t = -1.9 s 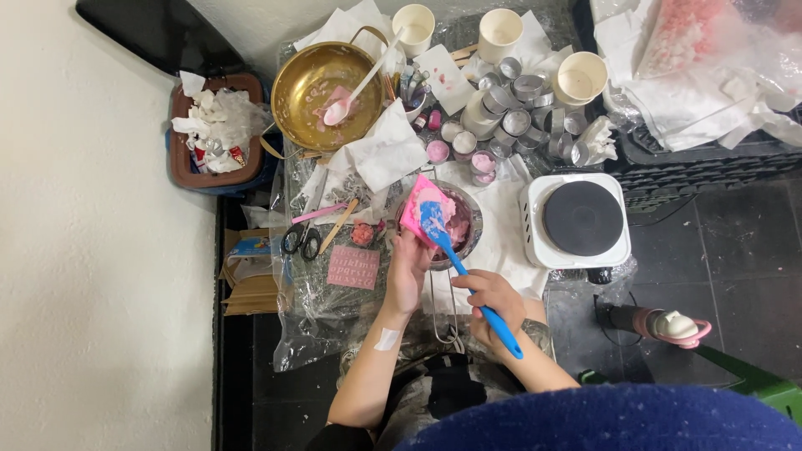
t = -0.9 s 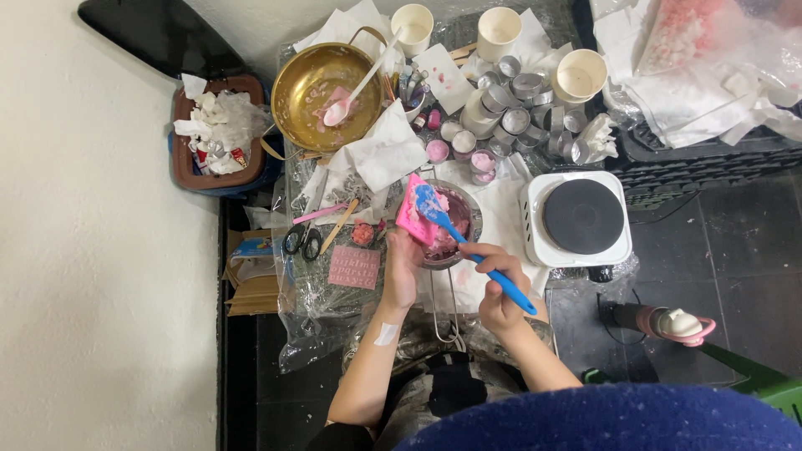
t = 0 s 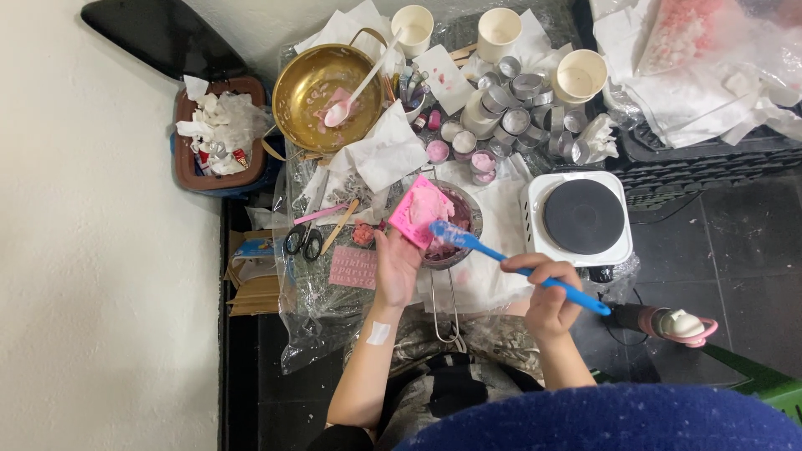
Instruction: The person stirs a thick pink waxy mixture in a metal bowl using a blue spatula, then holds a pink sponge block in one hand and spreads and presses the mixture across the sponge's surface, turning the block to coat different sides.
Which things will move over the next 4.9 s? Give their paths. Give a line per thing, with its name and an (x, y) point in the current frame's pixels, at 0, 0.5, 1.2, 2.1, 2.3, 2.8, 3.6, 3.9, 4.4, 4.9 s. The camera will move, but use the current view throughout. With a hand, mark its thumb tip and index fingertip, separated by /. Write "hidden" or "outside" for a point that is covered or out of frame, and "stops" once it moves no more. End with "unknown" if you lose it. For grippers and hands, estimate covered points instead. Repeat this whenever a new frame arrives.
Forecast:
blue spatula: (515, 264) (463, 260) (479, 276) (463, 276) (474, 281) (475, 274) (518, 266) (479, 260) (511, 264) (492, 210)
bright pink square block: (421, 212) (422, 207) (426, 211) (420, 212) (425, 214) (426, 211) (419, 215) (410, 213) (401, 214) (392, 214)
left hand: (374, 231)/(413, 208) (381, 233)/(421, 206) (372, 228)/(421, 205) (371, 227)/(414, 204) (372, 226)/(420, 203) (357, 229)/(421, 203) (356, 225)/(413, 204) (341, 231)/(405, 204) (337, 233)/(387, 203) (335, 233)/(376, 200)
right hand: (556, 292)/(530, 279) (484, 297)/(470, 275) (501, 315)/(488, 296) (474, 310)/(469, 293) (490, 313)/(482, 300) (515, 306)/(493, 292) (562, 288)/(535, 283) (515, 294)/(492, 282) (548, 285)/(518, 278) (502, 195)/(494, 202)

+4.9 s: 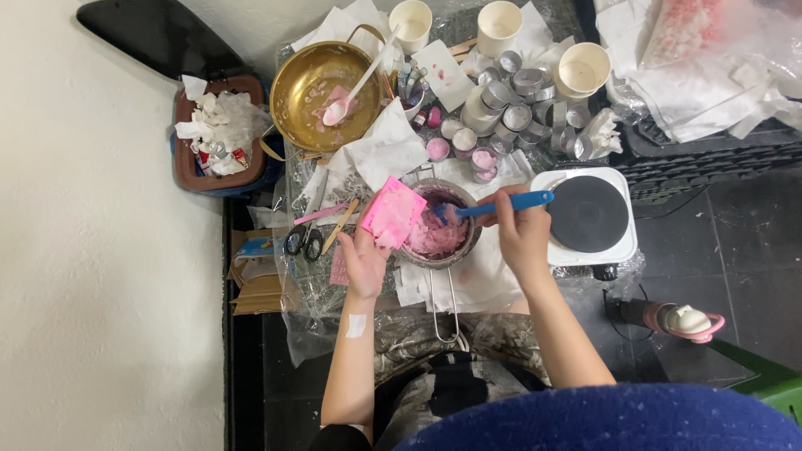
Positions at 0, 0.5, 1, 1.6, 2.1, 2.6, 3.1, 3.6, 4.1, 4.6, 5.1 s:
blue spatula: (493, 208) (472, 226) (474, 248) (496, 215) (508, 197) (493, 215) (506, 209) (500, 215) (514, 218) (527, 222) (479, 250)
bright pink square block: (392, 213) (388, 210) (398, 206) (405, 204) (403, 200) (404, 198) (397, 198) (394, 196) (390, 195) (408, 198) (423, 200)
steel bowl with wire handle: (436, 223) (435, 220) (443, 228) (441, 197) (443, 199) (445, 199) (441, 200) stops
left hand: (335, 233)/(376, 199) (330, 236)/(371, 198) (342, 233)/(379, 192) (349, 230)/(387, 190) (346, 225)/(385, 187) (348, 224)/(386, 183) (341, 222)/(380, 182) (336, 219)/(377, 181) (332, 220)/(373, 181) (352, 220)/(393, 184) (384, 222)/(415, 186)
right hand: (503, 193)/(495, 200) (479, 228)/(474, 232) (470, 253)/(467, 254) (508, 207)/(498, 210) (525, 173)/(511, 188) (495, 209)/(488, 213) (521, 188)/(510, 202) (520, 199)/(507, 209) (546, 207)/(529, 214) (554, 220)/(542, 220) (484, 265)/(484, 255)

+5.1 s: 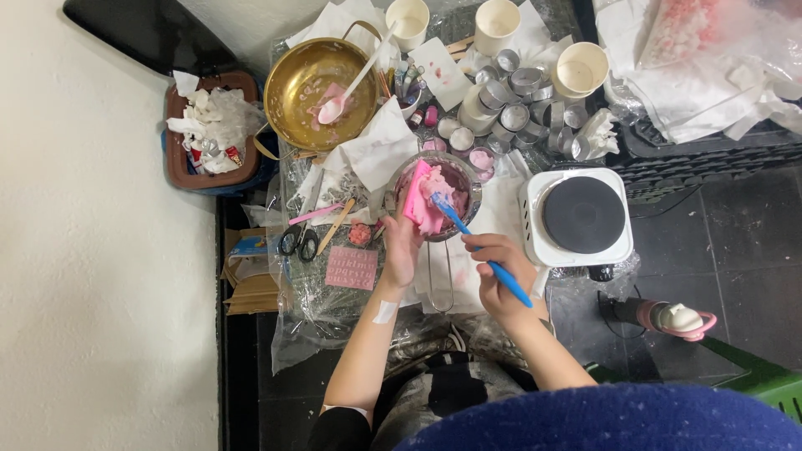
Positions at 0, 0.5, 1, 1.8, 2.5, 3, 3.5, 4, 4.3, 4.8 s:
blue spatula: (477, 247) (506, 244) (459, 239) (502, 244) (446, 259) (456, 252) (473, 250) (509, 220) (466, 229) (455, 262)
left hand: (381, 219)/(413, 182) (360, 209)/(410, 181) (369, 216)/(418, 186) (357, 212)/(419, 185) (358, 220)/(415, 185) (395, 236)/(420, 191) (442, 246)/(418, 191) (342, 222)/(413, 182) stops
right hand: (482, 262)/(482, 252) (517, 262)/(505, 259) (461, 262)/(462, 252) (527, 263)/(512, 254) (435, 292)/(446, 275) (461, 280)/(453, 269) (480, 256)/(467, 259) (539, 221)/(516, 225) (477, 243)/(470, 245) (447, 294)/(453, 280)

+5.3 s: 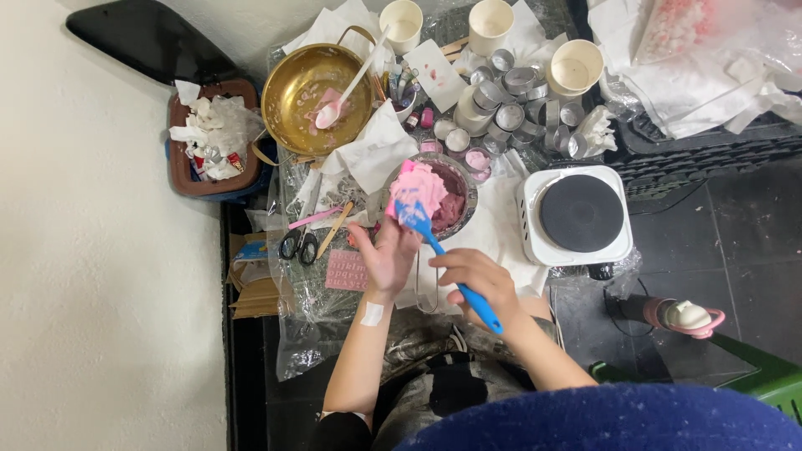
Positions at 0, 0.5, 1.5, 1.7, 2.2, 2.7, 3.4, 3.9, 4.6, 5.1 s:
blue spatula: (446, 262) (456, 236) (449, 250) (470, 255) (466, 245) (491, 231) (465, 251) (488, 256) (467, 255) (500, 253)
left hand: (347, 225)/(407, 189) (346, 234)/(405, 191) (349, 232)/(400, 188) (343, 227)/(397, 185) (344, 225)/(398, 180) (337, 224)/(397, 183) (342, 223)/(399, 172) (335, 217)/(392, 170) (349, 215)/(397, 165) (345, 207)/(400, 171)
right hand: (444, 294)/(446, 277) (448, 267)/(451, 251) (443, 283)/(445, 266) (476, 292)/(466, 276) (464, 265)/(462, 257) (499, 249)/(489, 243) (466, 276)/(464, 266) (500, 280)/(487, 273) (470, 287)/(467, 272) (511, 274)/(497, 269)

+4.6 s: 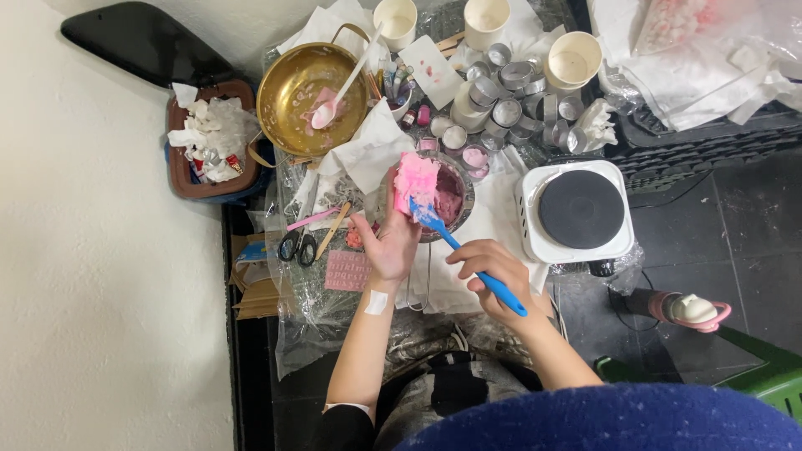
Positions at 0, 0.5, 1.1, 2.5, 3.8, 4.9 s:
blue spatula: (465, 254) (498, 253) (460, 267) (508, 256) (506, 259) (512, 238)
left hand: (347, 216)/(396, 165) (344, 207)/(399, 171) (336, 206)/(404, 170) (340, 199)/(396, 169) (355, 198)/(397, 173) (382, 204)/(409, 184)
right hand: (468, 286)/(465, 272) (509, 273)/(496, 269) (463, 291)/(463, 289) (528, 271)/(515, 282) (521, 286)/(514, 283) (550, 239)/(539, 239)

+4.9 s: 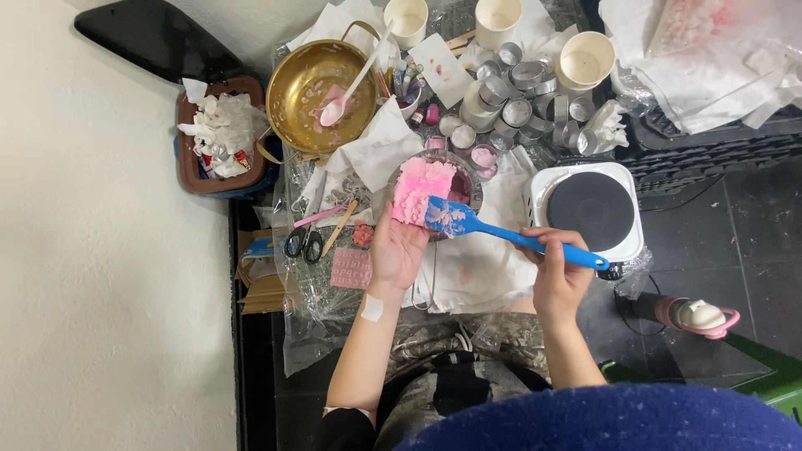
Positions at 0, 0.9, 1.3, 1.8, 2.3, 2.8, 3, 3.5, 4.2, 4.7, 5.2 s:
blue spatula: (516, 238) (502, 223) (529, 232) (518, 232) (515, 228) (514, 234) (486, 242) (482, 232) (491, 236) (469, 240) (494, 249)
bright pink square block: (421, 193) (437, 201) (425, 188) (412, 192) (421, 205) (417, 202) (423, 202) (428, 205) (420, 203) (430, 202) (417, 200)
left hand: (385, 202)/(413, 183) (381, 206)/(426, 185) (398, 196)/(409, 175) (384, 201)/(397, 176) (392, 217)/(405, 192) (388, 210)/(403, 188) (400, 211)/(405, 192) (409, 216)/(416, 191) (401, 216)/(405, 192) (423, 224)/(425, 197) (393, 216)/(401, 191)
right hand: (554, 240)/(544, 239) (542, 232)/(533, 230) (557, 241)/(559, 235) (531, 246)/(536, 241) (526, 239)/(533, 235) (534, 246)/(541, 240) (499, 264)/(506, 266) (489, 259)/(494, 258) (494, 258)/(504, 255) (468, 262)/(478, 258) (501, 267)/(509, 267)

